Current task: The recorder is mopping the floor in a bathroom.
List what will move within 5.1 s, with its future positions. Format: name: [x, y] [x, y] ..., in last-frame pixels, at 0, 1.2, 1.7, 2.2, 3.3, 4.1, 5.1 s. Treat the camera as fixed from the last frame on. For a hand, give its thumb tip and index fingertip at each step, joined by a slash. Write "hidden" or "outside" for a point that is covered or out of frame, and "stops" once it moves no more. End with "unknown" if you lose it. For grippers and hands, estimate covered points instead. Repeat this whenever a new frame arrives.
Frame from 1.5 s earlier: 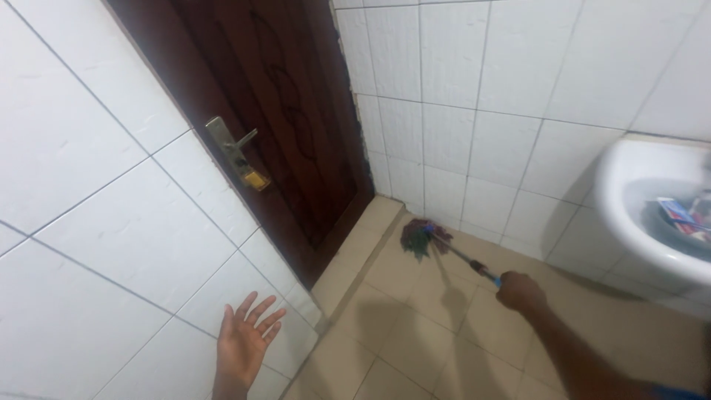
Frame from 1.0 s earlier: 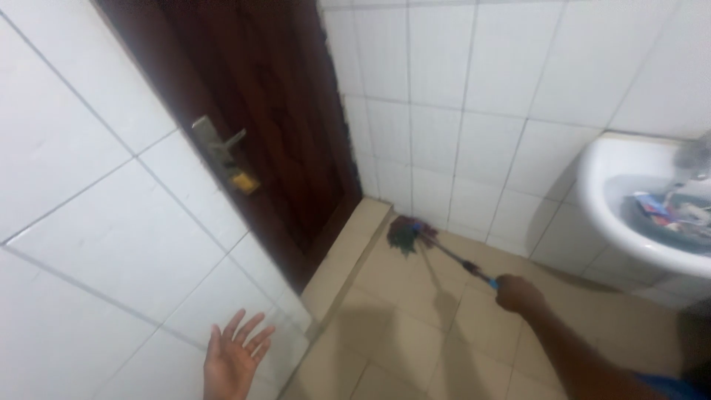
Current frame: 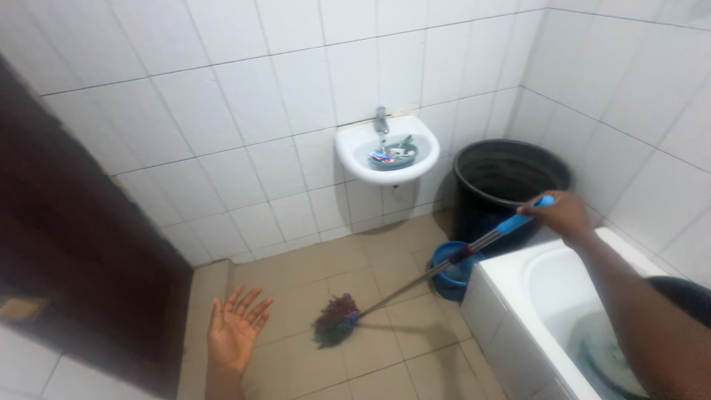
string mop with blue-tipped metal handle: [428, 274] [433, 160] [469, 132] hidden [487, 211] [497, 205] [508, 195]
left hand: [216, 299]/[243, 287] [252, 251]/[272, 247] [239, 215]/[263, 212] [268, 173]/[296, 169] [301, 138]/[327, 131] [320, 120]/[343, 113] [317, 140]/[336, 136]
right hand: [522, 211]/[529, 212] [475, 57]/[483, 67] outside unknown

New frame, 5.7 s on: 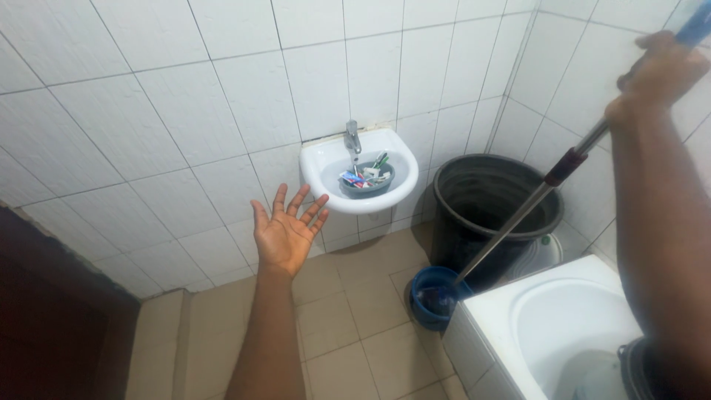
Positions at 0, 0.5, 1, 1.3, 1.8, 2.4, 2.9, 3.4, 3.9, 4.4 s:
string mop with blue-tipped metal handle: [533, 200] [487, 215] [443, 230] [418, 238] [411, 272] [433, 303] [501, 353] [508, 362] [446, 321] [380, 282]
left hand: [250, 199]/[284, 184] [230, 198]/[268, 180] [193, 211]/[234, 192] [153, 231]/[200, 209] [160, 246]/[209, 225] [226, 247]/[270, 222] [350, 364]/[362, 311] outside/[379, 364] [337, 324]/[352, 304] [266, 304]/[289, 290]

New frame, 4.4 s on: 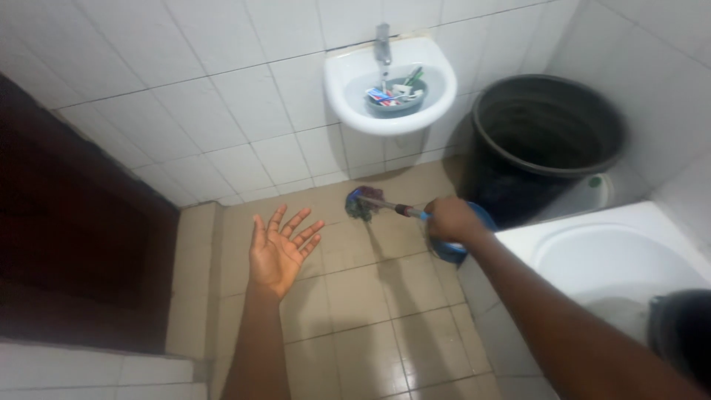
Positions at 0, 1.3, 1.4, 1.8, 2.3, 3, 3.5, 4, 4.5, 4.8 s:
string mop with blue-tipped metal handle: [387, 204] [544, 340] [523, 330] [435, 283] [358, 236] [356, 259] [463, 329] [471, 343] [358, 299] [320, 277]
left hand: [256, 215]/[286, 204] [334, 360]/[352, 306] [325, 353]/[345, 305] [279, 304]/[306, 276] [204, 270]/[240, 251] [231, 298]/[265, 275] [344, 348]/[371, 310] outside/[324, 363] [149, 380]/[199, 338] [56, 392]/[123, 345]
right hand: [435, 223]/[430, 213] [705, 360]/[663, 329] [665, 346]/[637, 320] [531, 310]/[512, 291] [426, 276]/[419, 264] [429, 321]/[415, 297] [603, 375]/[561, 339] [602, 353]/[581, 337] [448, 321]/[429, 303] [395, 308]/[388, 298]

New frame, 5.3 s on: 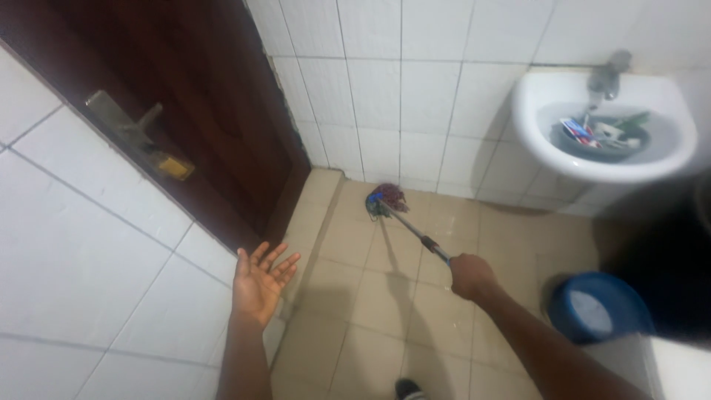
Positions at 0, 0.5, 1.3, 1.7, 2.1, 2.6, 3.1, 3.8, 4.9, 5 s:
string mop with blue-tipped metal handle: [411, 228] [401, 201] [415, 285] [433, 334] [479, 388] outside [422, 355] [380, 279] [401, 382] [379, 359]
left hand: [239, 247]/[268, 241] [256, 187]/[284, 185] [183, 297]/[231, 273] [159, 336]/[219, 299] [152, 391]/[204, 340] outside outside [168, 365]/[209, 340] [252, 389]/[287, 360] [225, 398]/[260, 368]
right hand: [461, 280]/[460, 274] [451, 243]/[449, 237] [484, 341]/[477, 326] [540, 394]/[512, 358] outside outside outside/[498, 387] [438, 339]/[431, 321] outside outside

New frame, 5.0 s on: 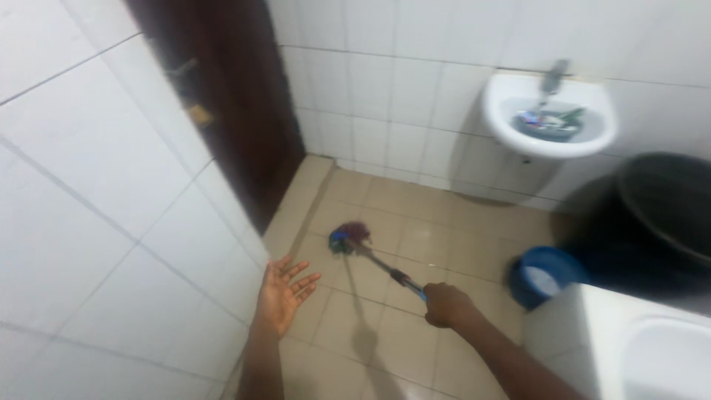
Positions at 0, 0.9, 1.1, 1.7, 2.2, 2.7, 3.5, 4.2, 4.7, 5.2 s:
string mop with blue-tipped metal handle: [381, 264] [391, 252] [427, 266] [419, 283] [380, 252] [390, 261] [384, 286] [358, 284] [353, 255] [330, 214]
left hand: [268, 262]/[290, 257] [234, 249]/[262, 244] [245, 247]/[273, 241] [266, 250]/[291, 246] [223, 257]/[249, 255] [257, 257]/[281, 253] [359, 270]/[382, 283] [345, 302]/[324, 305] [351, 302]/[343, 282] [319, 245]/[316, 233]
right hand: [435, 314]/[432, 303] [471, 295]/[456, 276] [530, 307]/[511, 291] [492, 307]/[480, 295] [432, 308]/[428, 292] [451, 303]/[444, 289] [366, 312]/[363, 301] [431, 304]/[418, 289] [457, 280]/[448, 273] [467, 298]/[466, 292]

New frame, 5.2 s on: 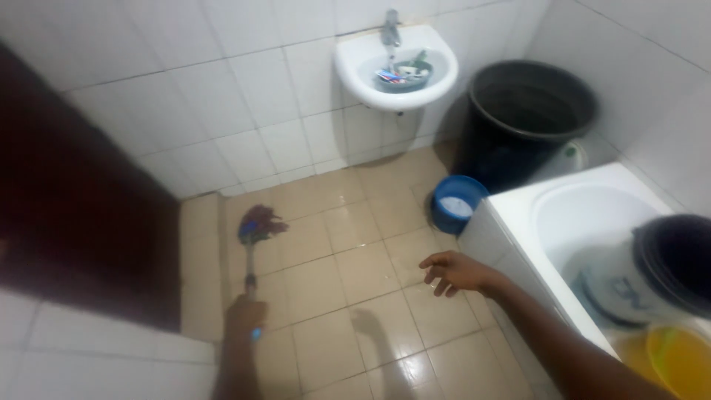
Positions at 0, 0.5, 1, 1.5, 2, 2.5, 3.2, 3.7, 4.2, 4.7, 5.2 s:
string mop with blue-tipped metal handle: [250, 264] [238, 275] [278, 328] [304, 379] [261, 317] [226, 260] [225, 250] [259, 285] [295, 314] [269, 282] [260, 281]
left hand: [258, 304]/[246, 292] [237, 326]/[236, 321] [279, 399]/[278, 388] outside [280, 385]/[273, 381] [234, 322]/[228, 307] [245, 311]/[232, 295] [265, 348]/[266, 344] [298, 380]/[301, 391] [283, 351]/[276, 355] [272, 354]/[267, 355]
right hand: [430, 271]/[423, 263] [432, 294]/[424, 287] [446, 292]/[433, 287] [462, 309]/[446, 304] [431, 284]/[421, 280] [389, 259]/[386, 258] [401, 276]/[398, 275] [442, 285]/[432, 282] [489, 289]/[477, 286] [472, 286]/[462, 281] [449, 294]/[437, 286]

